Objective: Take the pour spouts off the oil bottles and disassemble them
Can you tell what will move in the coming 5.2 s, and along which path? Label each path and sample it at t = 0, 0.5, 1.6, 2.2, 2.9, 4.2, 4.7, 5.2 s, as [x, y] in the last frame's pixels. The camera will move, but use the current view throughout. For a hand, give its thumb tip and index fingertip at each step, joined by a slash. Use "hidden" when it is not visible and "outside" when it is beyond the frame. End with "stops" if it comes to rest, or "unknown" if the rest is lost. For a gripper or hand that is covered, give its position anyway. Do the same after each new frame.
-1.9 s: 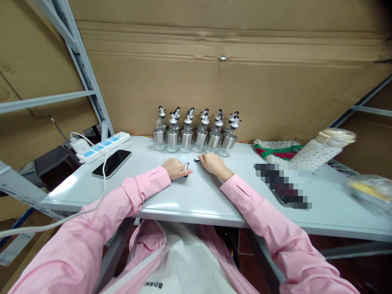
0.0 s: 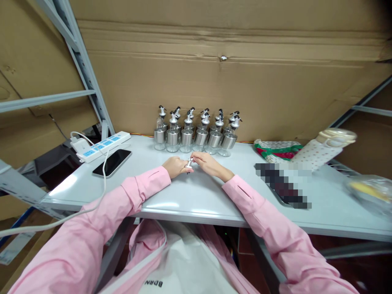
silver pour spout: [189, 164] [179, 159] [179, 160] [181, 164] [185, 161] [185, 155] stops
black rubber stopper: hidden hidden hidden [176, 164] [180, 161] [182, 155] stops
left hand: [193, 171]/[184, 169] [182, 165]/[175, 163] [182, 164]/[175, 164] [184, 172]/[179, 163] [182, 164]/[182, 160] [184, 153]/[178, 162] [182, 159]/[179, 160] [180, 158]/[179, 157]
right hand: [193, 158]/[192, 164] [194, 167]/[191, 167] [195, 171]/[192, 171] [187, 167]/[188, 161] [190, 165]/[188, 165] [187, 155]/[192, 162] stops

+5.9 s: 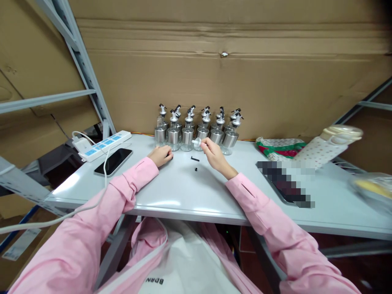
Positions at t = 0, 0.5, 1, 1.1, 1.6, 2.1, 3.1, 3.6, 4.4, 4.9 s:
silver pour spout: [197, 144] [191, 148] [183, 162] hidden hidden hidden [172, 167] [171, 164] [167, 163] [167, 163]
glass and steel oil bottle: [173, 137] [173, 137] [173, 137] [173, 137] [173, 137] [173, 137] [173, 137] [173, 137] [176, 137] [185, 164]
silver pour spout with black stopper: [174, 118] [174, 118] [174, 118] [174, 118] [174, 118] [174, 118] [174, 118] [174, 118] [177, 117] [191, 134]
black spout lever: hidden hidden hidden hidden hidden hidden hidden hidden [176, 111] [190, 127]
left hand: [174, 155]/[170, 156] [169, 156]/[170, 156] [181, 165]/[181, 161] [178, 163]/[179, 162] [157, 150]/[162, 150] [171, 159]/[171, 160] [175, 160]/[176, 163] [175, 158]/[177, 158] [176, 123]/[175, 121] [192, 142]/[188, 138]
right hand: [201, 144]/[201, 148] [195, 150]/[192, 150] [187, 168]/[185, 162] [190, 167]/[187, 161] [201, 165]/[194, 167] [202, 169]/[194, 170] [204, 171]/[197, 172] [202, 164]/[197, 166] [196, 156]/[195, 158] [205, 145]/[199, 140]

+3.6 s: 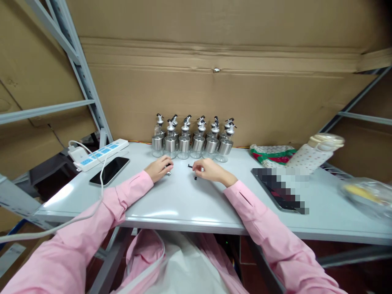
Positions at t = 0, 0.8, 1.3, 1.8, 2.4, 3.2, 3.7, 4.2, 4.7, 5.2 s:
glass and steel oil bottle: [170, 145] [173, 145] [182, 173] [187, 183] [186, 185] [187, 191] [173, 136] [172, 144] stops
silver pour spout with black stopper: [170, 127] [174, 126] [187, 145] [190, 159] [190, 159] [193, 156] [220, 137] [212, 141] [197, 149] [183, 163]
black spout lever: hidden [173, 120] [187, 137] [190, 151] [191, 151] [189, 146] hidden hidden hidden [185, 156]
left hand: [172, 166]/[174, 166] [174, 132]/[172, 129] [188, 151]/[184, 146] [189, 166]/[188, 159] [188, 165]/[195, 161] [190, 175]/[197, 175] [176, 114]/[175, 113] [174, 129]/[173, 128] [173, 133]/[170, 124] [188, 171]/[185, 166]
right hand: [199, 172]/[194, 173] [192, 164]/[192, 166] [201, 154]/[196, 148] [196, 165]/[184, 155] [193, 169]/[181, 154] [201, 156]/[184, 154] [222, 140]/[218, 127] [212, 142]/[206, 135] [195, 151]/[194, 147] [184, 167]/[190, 166]

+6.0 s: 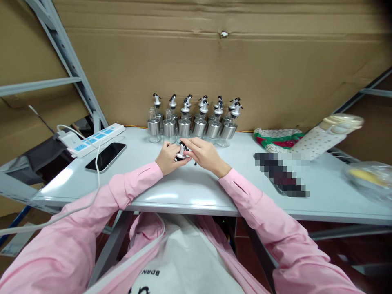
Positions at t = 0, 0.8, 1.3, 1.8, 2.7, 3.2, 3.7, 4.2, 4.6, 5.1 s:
silver pour spout with black stopper: [181, 154] [177, 154] [165, 145] [167, 147] [168, 147] [163, 142] [164, 143] [166, 142] [186, 165] [184, 162]
black spout lever: [184, 146] [193, 147] [199, 155] [195, 153] [194, 153] [194, 153] [193, 153] [193, 152] hidden hidden
left hand: [190, 158]/[179, 159] [185, 162]/[176, 159] [169, 147]/[164, 149] [172, 149]/[167, 153] [173, 151]/[166, 152] [167, 144]/[163, 149] [168, 145]/[162, 149] [167, 146]/[165, 149] [186, 170]/[187, 173] [187, 161]/[186, 170]
right hand: [184, 154]/[180, 141] [196, 143]/[197, 148] [205, 151]/[202, 153] [197, 154]/[195, 155] [200, 153]/[192, 155] [203, 154]/[192, 155] [197, 153]/[190, 155] [195, 155]/[191, 154] [191, 151]/[188, 152] [187, 155]/[187, 156]

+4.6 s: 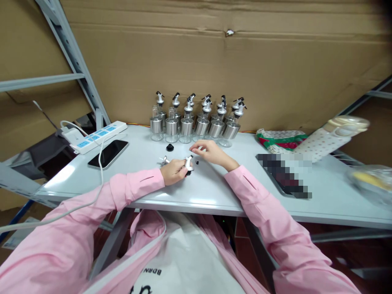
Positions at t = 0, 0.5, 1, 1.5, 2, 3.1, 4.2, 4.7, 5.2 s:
silver pour spout with black stopper: [188, 164] [186, 160] [185, 160] [187, 160] [176, 150] [167, 140] [176, 154] [178, 155] [180, 147]
small black spout cap: hidden hidden hidden hidden [196, 145] [199, 161] stops
left hand: [188, 168]/[189, 172] [189, 160]/[188, 169] [193, 165]/[189, 167] [194, 168]/[189, 168] [182, 156]/[172, 156] [173, 144]/[163, 147] [180, 159]/[171, 158] [183, 162]/[176, 156] [179, 152]/[175, 151]
right hand: [193, 150]/[190, 151] [189, 154]/[189, 155] [188, 151]/[189, 156] [188, 148]/[198, 158] [195, 148]/[200, 145] [202, 166]/[197, 163] [193, 144]/[191, 142] [185, 152]/[180, 149] [189, 148]/[186, 147]

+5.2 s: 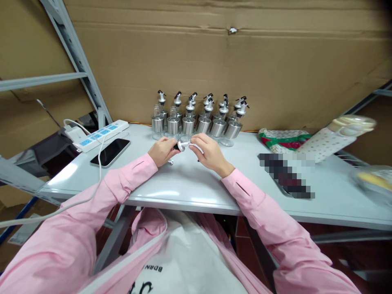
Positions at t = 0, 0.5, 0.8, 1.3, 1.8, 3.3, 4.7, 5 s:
silver pour spout with black stopper: [182, 146] [182, 147] [183, 146] [185, 146] [184, 146] [181, 165] [185, 152] [186, 154]
left hand: [180, 151]/[177, 150] [182, 152]/[177, 146] [180, 151]/[178, 145] [179, 151]/[181, 146] [177, 151]/[180, 147] [175, 151]/[177, 154] [184, 156]/[178, 160] [184, 158]/[174, 162]
right hand: [191, 147]/[187, 146] [188, 150]/[186, 145] [189, 147]/[188, 144] [192, 145]/[188, 142] [191, 145]/[188, 143] [189, 149]/[188, 151] [190, 155]/[185, 151] [189, 155]/[188, 153]

